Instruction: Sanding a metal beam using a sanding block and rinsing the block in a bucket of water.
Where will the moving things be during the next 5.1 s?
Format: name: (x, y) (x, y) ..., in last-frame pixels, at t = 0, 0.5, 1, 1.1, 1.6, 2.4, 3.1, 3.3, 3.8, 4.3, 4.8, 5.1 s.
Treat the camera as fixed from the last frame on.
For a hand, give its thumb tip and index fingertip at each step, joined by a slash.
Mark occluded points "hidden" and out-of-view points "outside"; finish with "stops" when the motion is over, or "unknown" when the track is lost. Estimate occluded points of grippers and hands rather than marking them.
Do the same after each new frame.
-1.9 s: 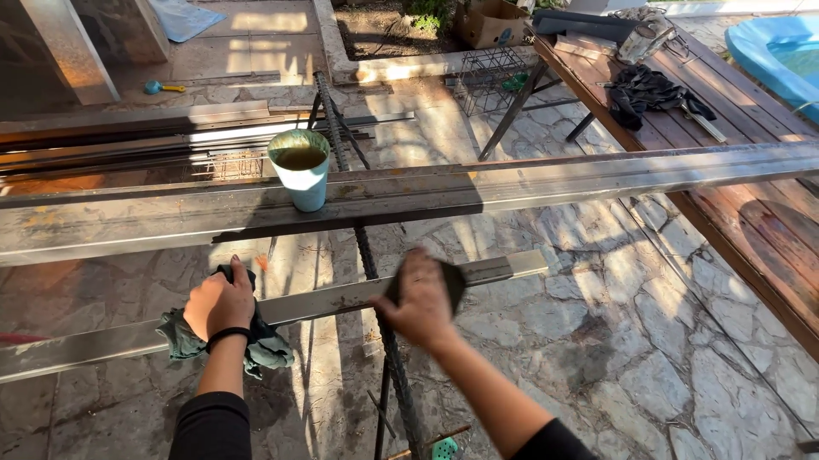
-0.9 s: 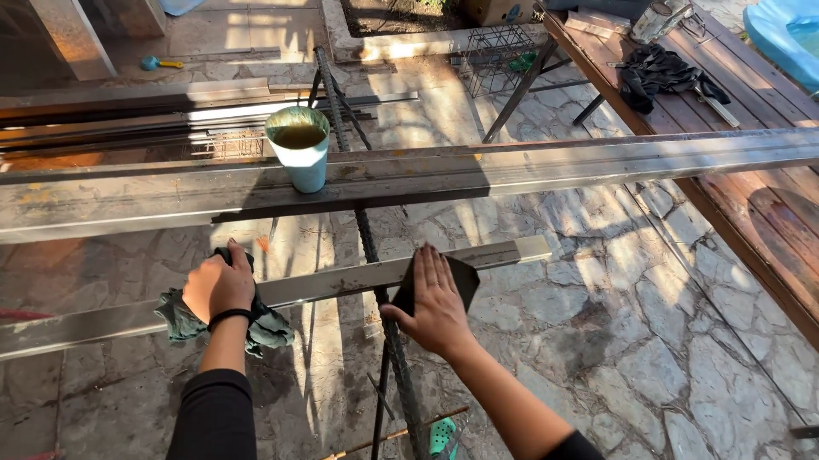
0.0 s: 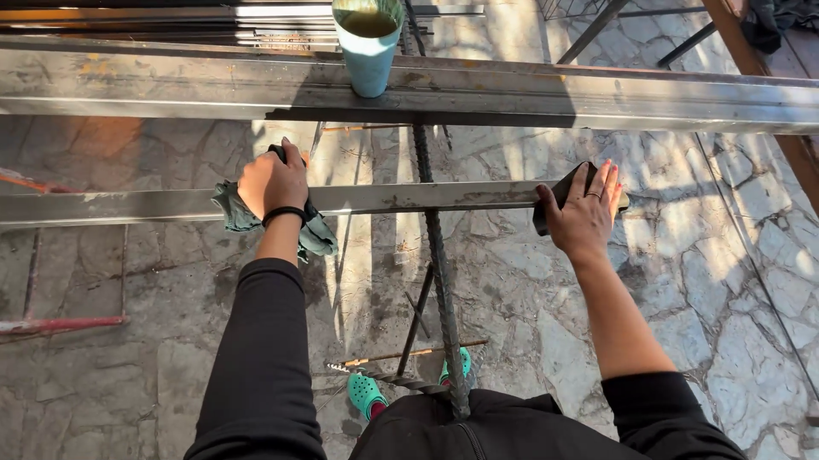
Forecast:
dark sandpaper sanding pad: (576, 201) (446, 216) (516, 209) (513, 198) (490, 221) (520, 205) (530, 197) (515, 219) (551, 198) (511, 201) (536, 210) (526, 216)
right hand: (530, 192)/(580, 168) (382, 258)/(412, 192) (450, 243)/(487, 183) (440, 232)/(480, 176) (436, 266)/(470, 196) (443, 240)/(493, 182) (455, 225)/(507, 174) (458, 244)/(507, 189) (474, 217)/(530, 172) (455, 223)/(502, 171) (490, 231)/(538, 182) (482, 228)/(530, 180)

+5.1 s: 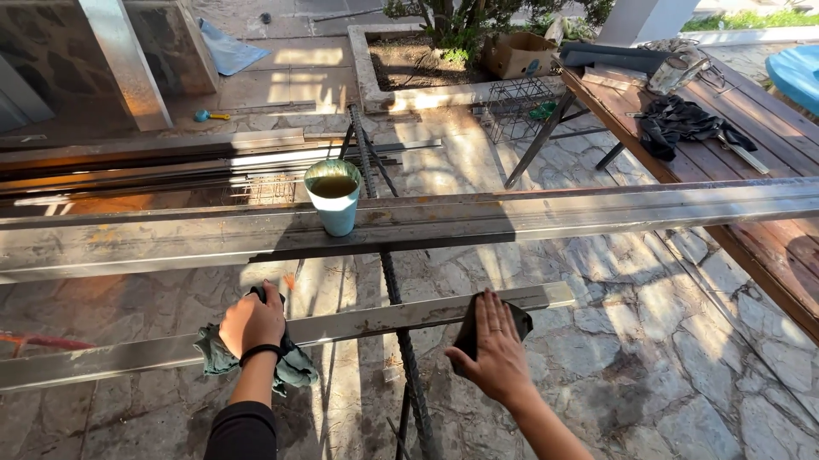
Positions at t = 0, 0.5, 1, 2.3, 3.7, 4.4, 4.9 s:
dark sandpaper sanding pad: (490, 328) (540, 305) (535, 298) (510, 318) (451, 316) (443, 320) (398, 325)
right hand: (451, 345)/(488, 294) (491, 320)/(535, 287) (487, 302)/(533, 273) (462, 331)/(504, 289) (402, 321)/(430, 290) (394, 345)/(426, 297) (348, 379)/(383, 308)

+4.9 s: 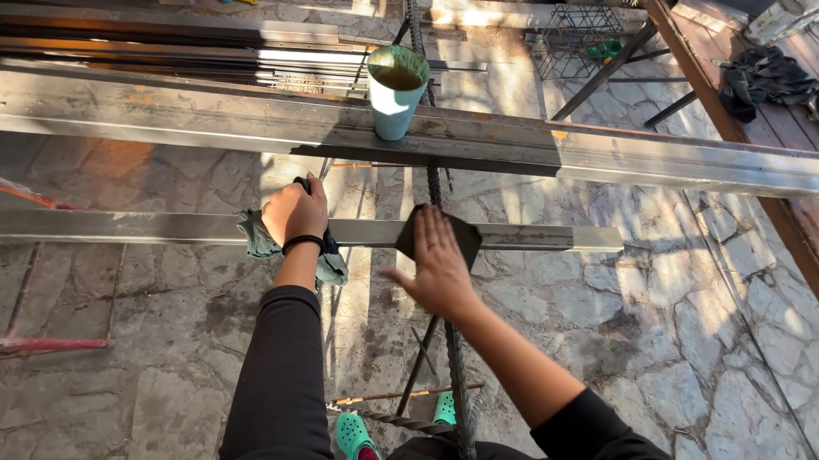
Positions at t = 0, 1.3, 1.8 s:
dark sandpaper sanding pad: (439, 236) (404, 238) (467, 229)
left hand: (312, 179)/(307, 206) (324, 182)/(324, 207) (322, 182)/(322, 207)
right hand: (382, 279)/(424, 218) (349, 258)/(412, 219) (412, 218)/(471, 199)

